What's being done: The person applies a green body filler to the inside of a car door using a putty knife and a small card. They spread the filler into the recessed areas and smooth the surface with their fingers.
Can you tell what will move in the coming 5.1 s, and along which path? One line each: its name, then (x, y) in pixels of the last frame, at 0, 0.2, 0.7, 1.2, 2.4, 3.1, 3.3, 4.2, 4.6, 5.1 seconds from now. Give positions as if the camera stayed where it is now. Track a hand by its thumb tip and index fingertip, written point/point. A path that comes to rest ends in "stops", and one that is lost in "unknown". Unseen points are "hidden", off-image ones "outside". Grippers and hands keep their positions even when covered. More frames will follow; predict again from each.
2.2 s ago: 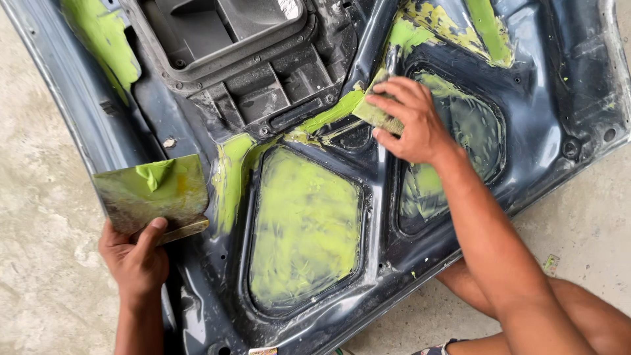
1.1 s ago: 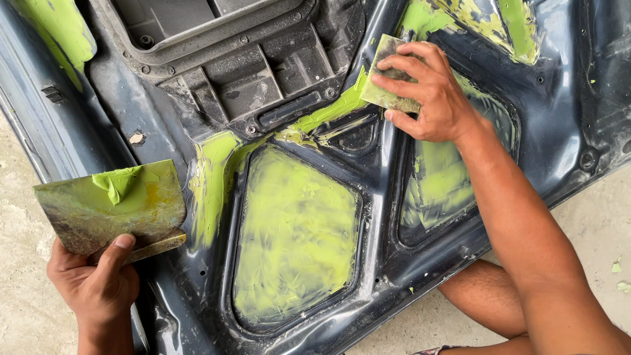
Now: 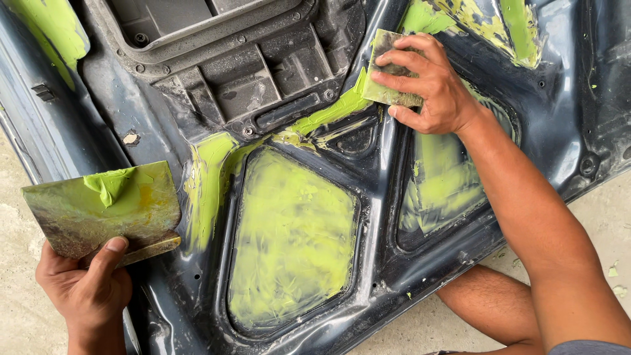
wide putty knife with a blob of green filler: (103, 211) (102, 211) (105, 210) (115, 210) (114, 211) (114, 212) (114, 213) outside outside outside
stained metal putty spreader: (396, 69) (399, 69) (394, 87) (369, 138) (320, 144) (324, 153) (326, 155) outside (177, 307) (144, 309)
left hand: (119, 237)/(91, 220) (117, 237)/(92, 222) (118, 236)/(92, 221) (121, 233)/(100, 216) (127, 231)/(104, 219) (127, 232)/(103, 219) (126, 232)/(104, 221) outside outside outside
right hand: (390, 109)/(373, 76) (392, 107)/(376, 80) (382, 128)/(374, 92) (346, 163)/(355, 125) (291, 165)/(297, 137) (299, 178)/(302, 149) (303, 178)/(305, 152) outside (305, 235)/(309, 184) (292, 150)/(277, 127)

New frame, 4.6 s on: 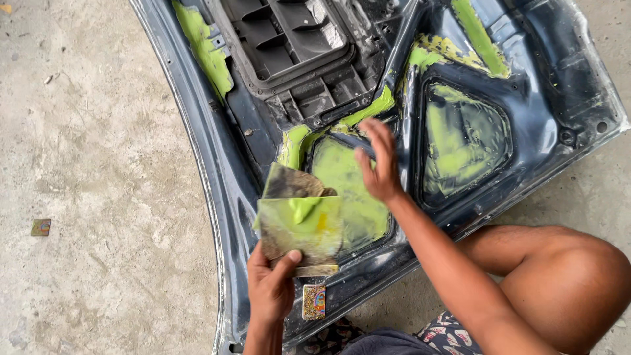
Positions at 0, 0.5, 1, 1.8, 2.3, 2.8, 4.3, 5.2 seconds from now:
wide putty knife with a blob of green filler: (300, 232) (281, 241) (282, 247) (389, 273) (414, 306) (433, 321) (398, 337) (393, 329)
stained metal putty spreader: (293, 185) (271, 196) (274, 201) (394, 220) (536, 339) (547, 258) (475, 254) (469, 295)
left hand: (298, 254)/(290, 233) (280, 265)/(270, 247) (280, 271)/(271, 255) (371, 294)/(370, 278) (394, 322)/(395, 297) (416, 345)/(411, 310) (384, 348)/(373, 335) (371, 344)/(363, 333)
right hand: (360, 148)/(360, 124) (346, 129)/(337, 116) (405, 93)/(406, 59) (426, 246)/(403, 215) (528, 334)/(520, 323) (574, 287)/(556, 271) (498, 266)/(514, 249) (489, 297)/(471, 302)

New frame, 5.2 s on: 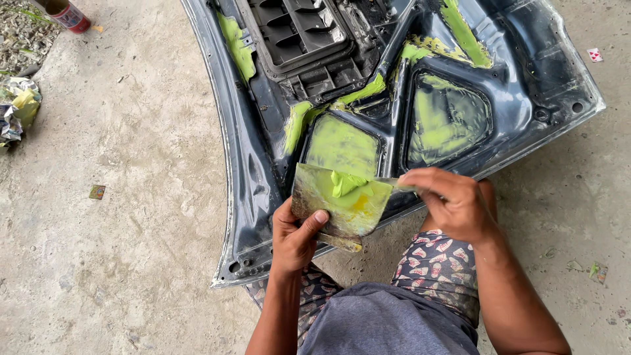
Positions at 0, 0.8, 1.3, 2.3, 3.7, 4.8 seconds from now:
wide putty knife with a blob of green filler: (340, 203) (343, 203) (345, 244) (377, 199) (395, 210) (422, 145)
stained metal putty spreader: (402, 185) (427, 174) (386, 177) (421, 183) (453, 185) (552, 116)
left hand: (323, 211)/(318, 205) (332, 216)/(334, 219) (346, 244)/(353, 245) (377, 220)/(372, 196) (383, 223)/(379, 221) (411, 159)/(403, 142)
right hand: (419, 189)/(402, 188) (441, 178)/(457, 159) (400, 171)/(406, 150) (433, 176)/(448, 162) (485, 196)/(461, 207) (568, 125)/(573, 127)

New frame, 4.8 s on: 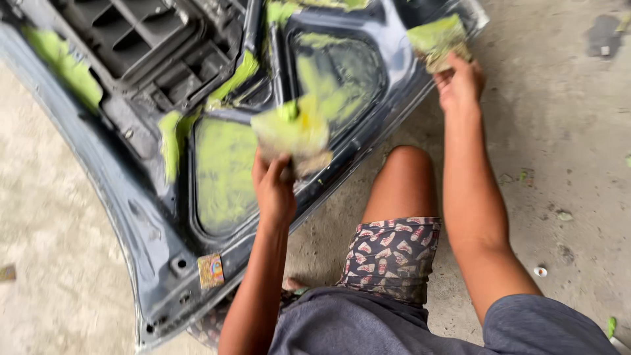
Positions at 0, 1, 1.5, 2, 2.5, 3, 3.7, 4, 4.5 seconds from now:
wide putty knife with a blob of green filler: (293, 136) (448, 34) hidden hidden hidden hidden hidden (425, 52) (425, 52)
stained metal putty spreader: (440, 42) (419, 52) hidden hidden hidden hidden hidden (394, 60) (394, 60)
folded patterned playing card: (210, 270) (210, 270) (210, 270) (212, 278) (271, 282) hidden hidden hidden hidden
playing card box: hidden hidden hidden (339, 311) (339, 311) (257, 354) (230, 317) (253, 277) (338, 230)
king of hearts playing card: hidden hidden hidden hidden hidden hidden hidden (259, 255) (378, 181)
left hand: (286, 157)/(275, 137) (354, 210)/(331, 172) (246, 331)/(257, 318) outside (330, 324)/(320, 347) outside (226, 347)/(195, 308) (257, 292)/(230, 261) (334, 246)/(320, 221)
right hand: (450, 55)/(456, 54) (465, 40)/(472, 37) (414, 76)/(426, 83) (209, 303)/(197, 296) (269, 285)/(256, 292) (207, 338)/(201, 338) (223, 296)/(219, 289) (260, 255)/(259, 249) (395, 175)/(402, 169)

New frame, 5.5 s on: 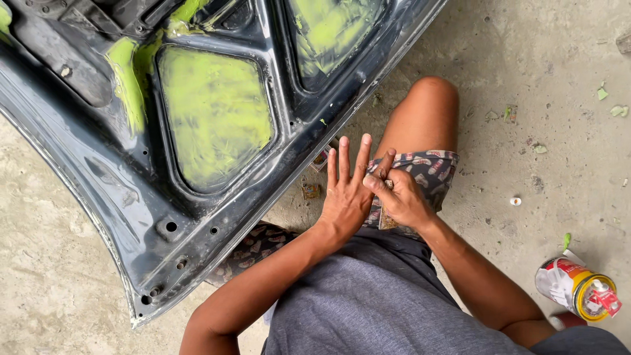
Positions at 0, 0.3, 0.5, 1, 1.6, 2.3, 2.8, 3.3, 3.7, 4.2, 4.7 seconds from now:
king of hearts playing card: (387, 212) (404, 217) (390, 208) (382, 217) (390, 227) (370, 178) (366, 168) (352, 177) stops
left hand: (367, 183)/(392, 154) (367, 192)/(399, 162) (368, 196)/(389, 172) (372, 186)/(394, 159) (361, 188)/(376, 148) (363, 179)/(362, 163) (356, 184)/(365, 167) (340, 179)/(344, 202) (338, 184)/(346, 205) (336, 182)/(344, 205) (344, 183)/(337, 203)
right hand: (370, 180)/(374, 195) (378, 196)/(375, 203) (379, 175)/(374, 184) (368, 173)/(369, 182) (365, 207)/(356, 166) (389, 209)/(389, 176) (376, 170)/(381, 171) (372, 174)/(380, 166) (370, 179)/(374, 174) stops

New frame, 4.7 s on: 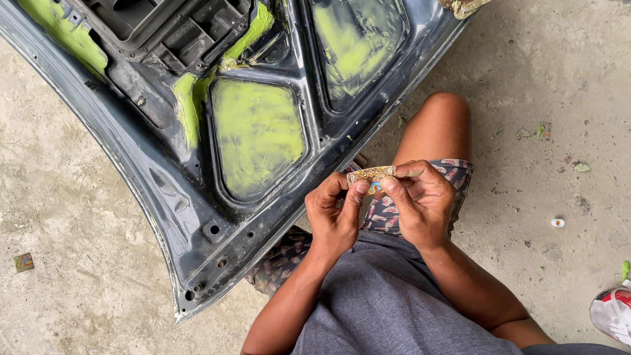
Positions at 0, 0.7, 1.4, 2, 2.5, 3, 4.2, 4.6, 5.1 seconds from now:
king of hearts playing card: (372, 179) (369, 172) (371, 169) (431, 135) (412, 134) (273, 170) (265, 2) outside outside
left hand: (363, 180)/(357, 199) (370, 179)/(365, 198) (377, 175)/(373, 189) (425, 128)/(426, 142) (413, 128)/(406, 135) (254, 169)/(252, 174) (89, 63)/(74, 65) (92, 58)/(74, 60) (97, 61)/(73, 60)
right hand: (389, 180)/(395, 177) (379, 179)/(382, 175) (422, 162)/(428, 175) (437, 129)/(435, 136) (416, 123)/(417, 125) (285, 158)/(282, 162) (277, 6)/outside (269, 1)/outside (270, 5)/outside

